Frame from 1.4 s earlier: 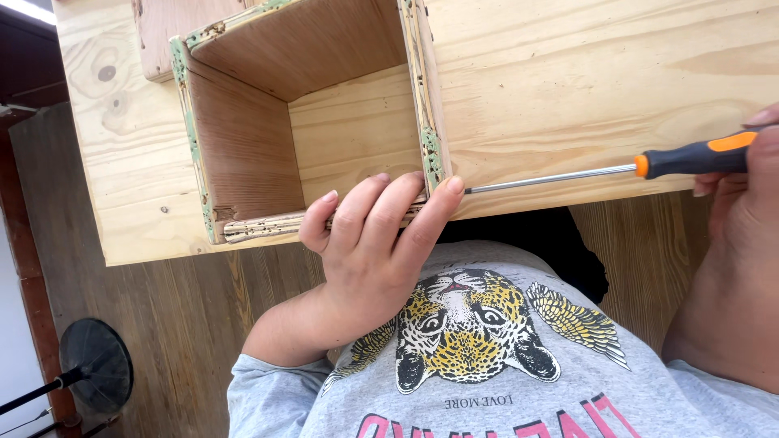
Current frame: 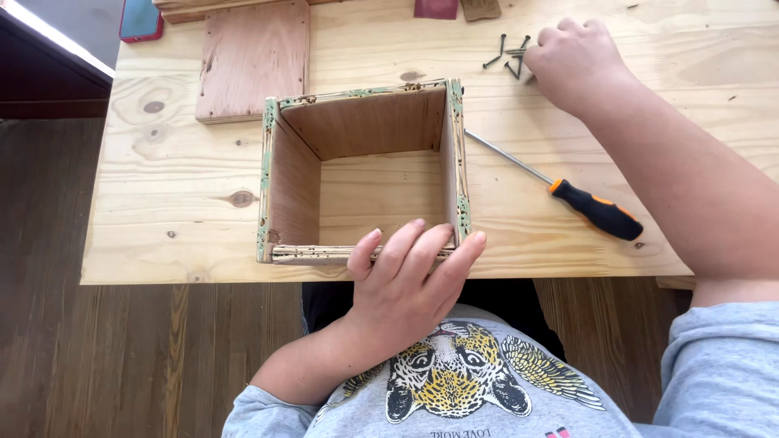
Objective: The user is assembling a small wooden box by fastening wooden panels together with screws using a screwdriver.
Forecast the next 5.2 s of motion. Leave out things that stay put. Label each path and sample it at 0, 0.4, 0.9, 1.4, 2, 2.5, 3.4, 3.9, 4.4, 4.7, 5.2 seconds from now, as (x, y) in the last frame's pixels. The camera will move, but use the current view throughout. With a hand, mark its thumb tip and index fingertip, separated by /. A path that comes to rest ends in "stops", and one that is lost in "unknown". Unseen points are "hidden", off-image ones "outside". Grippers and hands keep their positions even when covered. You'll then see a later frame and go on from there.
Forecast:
black and orange screwdriver: (557, 187) (557, 187) (557, 187) (557, 187) (567, 182) (609, 235) (606, 262) (603, 246) (598, 244) (600, 244) (602, 251)
small dark screw: hidden (522, 124) (511, 242) (507, 247) (501, 247) (501, 247) (491, 245) (501, 243) (503, 243) (502, 242) (494, 244)
left hand: (461, 257)/(476, 240) (463, 257)/(480, 235) (471, 253)/(490, 234) (466, 254)/(491, 233) (466, 255)/(492, 235) (467, 252)/(484, 234) stops
right hand: (551, 70)/(546, 68) (535, 131)/(535, 131) (508, 254)/(506, 252) (505, 253)/(505, 253) (569, 204)/(601, 174) (701, 247)/(699, 229) (703, 256)/(689, 258) (695, 224)/(684, 219) (693, 218)/(685, 200) (699, 236)/(682, 198) (711, 231)/(683, 208)

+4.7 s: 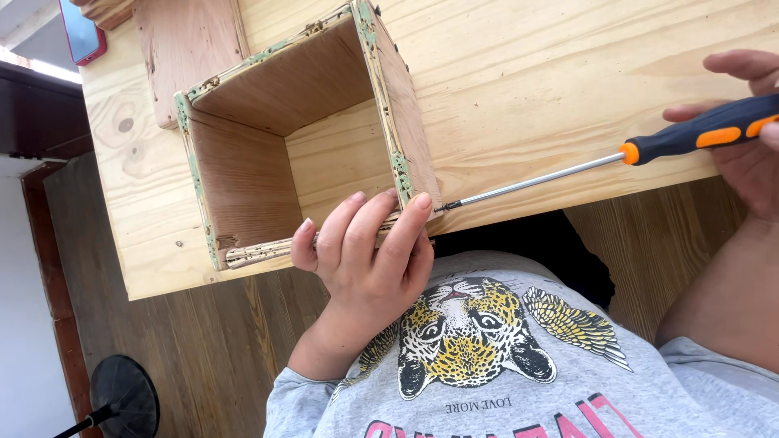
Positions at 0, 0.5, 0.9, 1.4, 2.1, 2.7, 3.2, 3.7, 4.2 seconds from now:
black and orange screwdriver: (629, 153) (636, 159) (638, 160) (635, 157) (640, 166) (635, 158) (634, 161) (629, 157) (626, 157)
right hand: (761, 118)/(735, 67) outside/(744, 78) (770, 124)/(716, 118) outside/(739, 76) outside/(738, 121) outside/(736, 111) (773, 119)/(713, 132) (776, 132)/(720, 109) (767, 122)/(707, 120)

